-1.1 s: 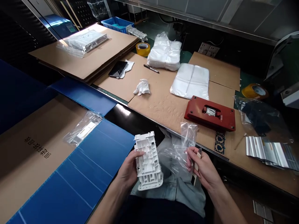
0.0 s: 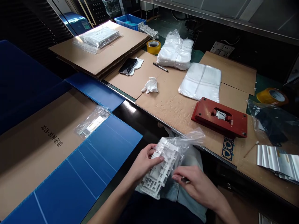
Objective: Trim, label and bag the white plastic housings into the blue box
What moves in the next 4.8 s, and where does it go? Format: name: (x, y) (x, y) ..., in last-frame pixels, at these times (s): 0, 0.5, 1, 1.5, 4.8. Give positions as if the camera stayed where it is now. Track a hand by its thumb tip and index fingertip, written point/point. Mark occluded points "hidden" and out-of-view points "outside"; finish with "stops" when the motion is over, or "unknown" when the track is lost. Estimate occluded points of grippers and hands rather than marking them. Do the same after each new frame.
white plastic housing: (159, 168) (161, 164) (169, 159) (168, 161) hidden
clear plastic bag: (180, 149) (169, 155) (165, 155) (168, 157) hidden
utility knife: (185, 180) (178, 189) (189, 165) (192, 167) outside
left hand: (166, 159)/(162, 149) (153, 150)/(156, 152) (157, 151)/(156, 155) (159, 148)/(156, 163) unknown
right hand: (173, 178)/(176, 186) (166, 195)/(162, 189) (178, 158)/(177, 160) (178, 160)/(179, 152) outside

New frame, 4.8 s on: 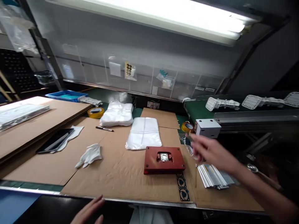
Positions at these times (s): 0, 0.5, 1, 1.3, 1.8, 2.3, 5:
white plastic housing: (221, 104) (193, 112) (160, 122) outside outside outside hidden
utility knife: (192, 140) (191, 139) (191, 138) outside outside outside outside

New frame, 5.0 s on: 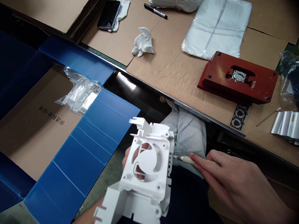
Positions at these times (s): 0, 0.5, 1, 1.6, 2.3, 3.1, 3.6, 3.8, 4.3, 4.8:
white plastic housing: hidden hidden hidden (157, 145) (171, 152) (168, 149) (163, 134) (164, 135) (157, 124) (153, 119)
utility knife: (188, 160) (196, 159) (191, 154) (207, 148) (183, 148) (187, 144) (193, 133) (193, 139) (200, 141) (195, 141)
right hand: (201, 168)/(192, 158) (208, 167)/(191, 156) (207, 163)/(196, 153) (201, 149)/(196, 140) (180, 210)/(162, 185) (179, 186)/(169, 172) (189, 135)/(187, 124) (190, 132)/(189, 122) (198, 133)/(198, 124) (184, 146)/(189, 131)

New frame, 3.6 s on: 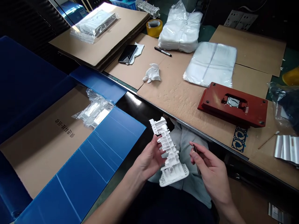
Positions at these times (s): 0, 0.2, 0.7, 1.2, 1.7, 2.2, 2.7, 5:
white plastic housing: (168, 152) (169, 153) (163, 142) (159, 138) (157, 138) (156, 139) (156, 138) (175, 197)
utility knife: (196, 152) (196, 158) (203, 162) (198, 161) (197, 160) (195, 164) (195, 166) (232, 144)
left hand: (157, 133)/(167, 136) (161, 134)/(168, 135) (167, 141)/(160, 131) (166, 134)/(158, 126) (165, 137)/(157, 127) (163, 136)/(157, 129) (164, 136)/(156, 127) (162, 154)/(192, 182)
right hand: (192, 154)/(190, 143) (193, 152)/(192, 142) (201, 153)/(200, 143) (188, 165)/(192, 150) (188, 164)/(191, 149) (186, 166)/(190, 152) (182, 169)/(190, 152) (200, 176)/(194, 155)

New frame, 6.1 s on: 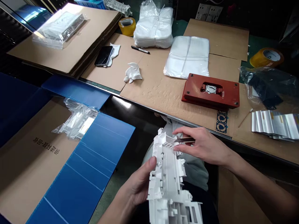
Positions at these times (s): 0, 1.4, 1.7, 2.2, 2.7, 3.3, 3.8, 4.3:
white plastic housing: hidden hidden hidden hidden (172, 147) (167, 154) (171, 156) (181, 148)
utility knife: (185, 141) hidden hidden outside (294, 162) (216, 157) (247, 139) (288, 127)
wooden cotton swab: (245, 118) (240, 113) (274, 127) outside (254, 130) (187, 138) (232, 121) (235, 120)
right hand: (176, 148)/(174, 138) (239, 117)/(245, 115) (276, 129)/(272, 130) outside (268, 145)/(262, 142) (196, 149)/(192, 152) (236, 129)/(233, 129) (280, 124)/(282, 121)

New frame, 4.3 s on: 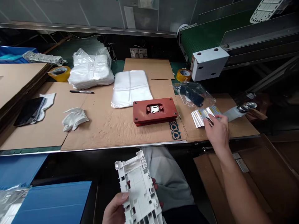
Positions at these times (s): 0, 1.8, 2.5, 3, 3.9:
white plastic housing: (139, 190) (130, 208) (136, 202) (139, 209) (137, 214)
utility knife: (210, 121) hidden (154, 192) (151, 185) (151, 190)
silver metal plate with yellow strips: hidden hidden (137, 192) (137, 197) (136, 202)
left hand: (133, 194)/(148, 181) (115, 199)/(132, 178) (121, 188)/(134, 176) (119, 187)/(141, 177) (118, 192)/(139, 183)

